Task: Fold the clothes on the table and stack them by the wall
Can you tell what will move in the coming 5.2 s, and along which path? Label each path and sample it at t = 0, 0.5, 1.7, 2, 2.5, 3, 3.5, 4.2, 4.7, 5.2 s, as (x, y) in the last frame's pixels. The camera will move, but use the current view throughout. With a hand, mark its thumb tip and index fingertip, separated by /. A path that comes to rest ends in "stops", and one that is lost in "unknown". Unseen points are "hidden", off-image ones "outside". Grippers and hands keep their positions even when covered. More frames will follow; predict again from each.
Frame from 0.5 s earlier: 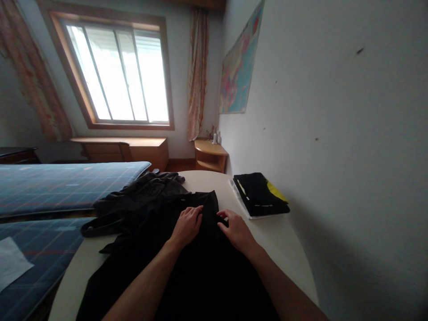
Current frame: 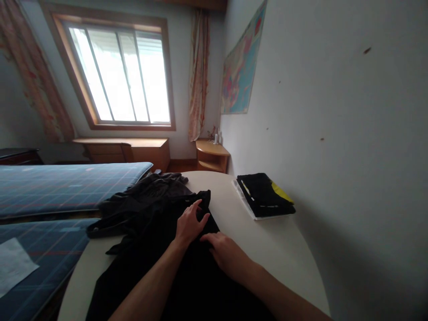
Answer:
black Nike T-shirt: (184, 266) (181, 266) (179, 254) (183, 253) (175, 258) (196, 261) (199, 250) (215, 255) (216, 259) (215, 260)
left hand: (205, 213)/(201, 201) (195, 211)/(197, 205) (202, 194)/(203, 191) (204, 194)/(206, 192) (189, 208)/(192, 205) (195, 219)/(196, 209) (165, 197)/(169, 198) (215, 226)/(212, 212) (209, 221)/(208, 208) (216, 226)/(217, 215)
right hand: (214, 250)/(199, 243) (212, 262)/(206, 243) (197, 287)/(193, 256) (198, 289)/(195, 253) (192, 271)/(191, 241) (214, 255)/(212, 229) (220, 231)/(219, 212) (231, 229)/(235, 230) (267, 286)/(258, 264) outside/(230, 291)

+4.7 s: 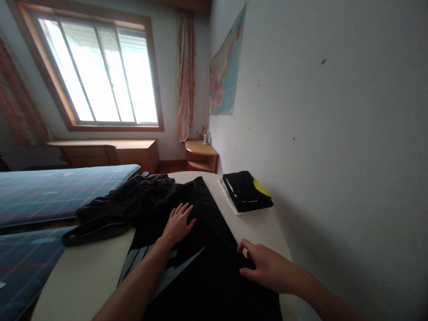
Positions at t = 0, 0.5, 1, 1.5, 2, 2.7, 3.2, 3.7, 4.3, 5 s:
black Nike T-shirt: (199, 254) (198, 255) (198, 255) (202, 264) (188, 246) (189, 259) (189, 260) (190, 259) (190, 258) (186, 253)
left hand: (194, 219)/(194, 207) (201, 224)/(202, 212) (200, 222)/(199, 211) (210, 238)/(211, 222) (219, 252)/(220, 237) (143, 211)/(136, 204) (139, 214)/(133, 208) (155, 211)/(164, 194) (160, 227)/(165, 211) (152, 230)/(166, 227)
right hand: (243, 274)/(238, 255) outside/(209, 281) (231, 270)/(220, 256) (224, 237)/(221, 238) (205, 212)/(207, 206) (204, 213)/(207, 206) (204, 213)/(207, 206) (204, 212)/(207, 206) (203, 212)/(208, 206) (179, 189)/(181, 190)

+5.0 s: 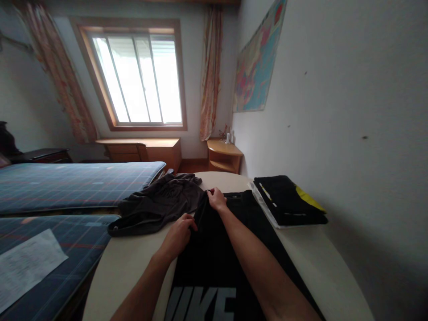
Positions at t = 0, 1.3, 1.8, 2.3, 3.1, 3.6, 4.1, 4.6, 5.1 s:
black Nike T-shirt: (217, 263) (225, 265) (224, 266) (224, 264) (247, 267) (249, 270) (240, 253) stops
left hand: (184, 233)/(197, 232) (190, 224)/(190, 223) (190, 224)/(190, 224) (196, 225)/(194, 224) (223, 249)/(230, 229) (234, 265)/(238, 243) (220, 261)/(218, 248) (196, 262)/(209, 248) (221, 251)/(221, 253)
right hand: (208, 191)/(209, 192) (201, 221)/(202, 211) (195, 212)/(196, 204) (193, 206)/(202, 208) (230, 207)/(226, 189) (226, 221)/(226, 211) (221, 200)/(223, 194) (228, 224)/(231, 214) (230, 214)/(230, 213)

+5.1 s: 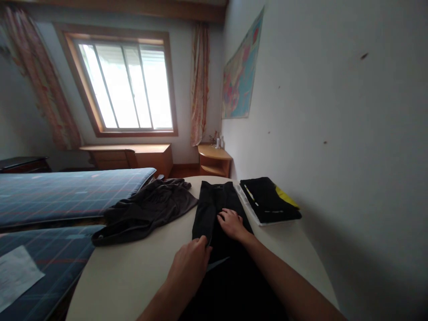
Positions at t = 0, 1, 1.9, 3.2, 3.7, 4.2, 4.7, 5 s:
black Nike T-shirt: (226, 254) (225, 255) (219, 236) (223, 235) stops
left hand: (207, 250)/(207, 252) (216, 293)/(232, 286) (207, 257)/(213, 241) (217, 266)/(224, 243) (219, 264)/(224, 242) (222, 301)/(236, 299) (223, 294)/(230, 296) outside/(228, 310)
right hand: (217, 215)/(217, 215) (213, 227)/(216, 215) (220, 261)/(218, 243) (235, 262)/(226, 243) (230, 264)/(223, 242) (234, 256)/(226, 253) (230, 254)/(226, 252) (233, 270)/(229, 264)

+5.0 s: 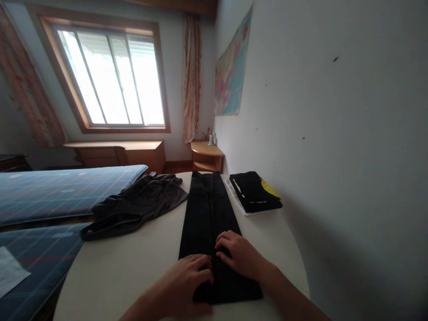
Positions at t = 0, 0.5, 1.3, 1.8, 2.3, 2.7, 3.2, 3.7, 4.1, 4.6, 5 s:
black Nike T-shirt: (211, 223) (211, 223) (212, 222) (213, 231) (212, 219) (210, 220) (211, 221) (210, 252) (211, 252) (212, 246) (212, 223)
left hand: (208, 316)/(213, 288) (207, 282)/(212, 282) (189, 266)/(201, 259) (190, 256)/(196, 247) (197, 202)/(196, 202) (187, 209)/(187, 202) (190, 242)/(187, 228) (180, 245)/(177, 232) (193, 247)/(196, 237) (193, 221)/(200, 219) (199, 181)/(203, 178)
right hand: (219, 255)/(216, 250) (217, 292)/(206, 269) (244, 290)/(224, 270) (249, 263)/(239, 264) (225, 202)/(218, 199) (220, 223)/(217, 212) (228, 259)/(221, 252) (231, 258)/(228, 258) (227, 249)/(227, 242) (229, 220)/(227, 219) (225, 180)/(222, 179)

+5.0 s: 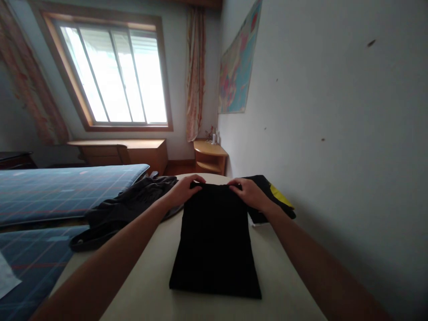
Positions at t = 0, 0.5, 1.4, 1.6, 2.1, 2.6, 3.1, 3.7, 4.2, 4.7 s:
black Nike T-shirt: (215, 236) (214, 242) (213, 252) (209, 266) (208, 273) (207, 275) (207, 276) (204, 269) (218, 223) (217, 221)
left hand: (201, 188)/(205, 183) (197, 201)/(197, 188) (191, 233)/(191, 216) (187, 232)/(183, 216) (181, 227)/(183, 214) (180, 229)/(184, 214) (181, 230)/(180, 216) (178, 225)/(180, 216) (183, 233)/(183, 234) (193, 249)/(191, 239)
right hand: (230, 187)/(227, 185) (224, 200)/(222, 199) outside/(194, 267) outside/(187, 310) (219, 227)/(220, 221) (223, 226)/(222, 221) (223, 226)/(222, 219) outside (206, 261)/(203, 236) (202, 255)/(203, 231)

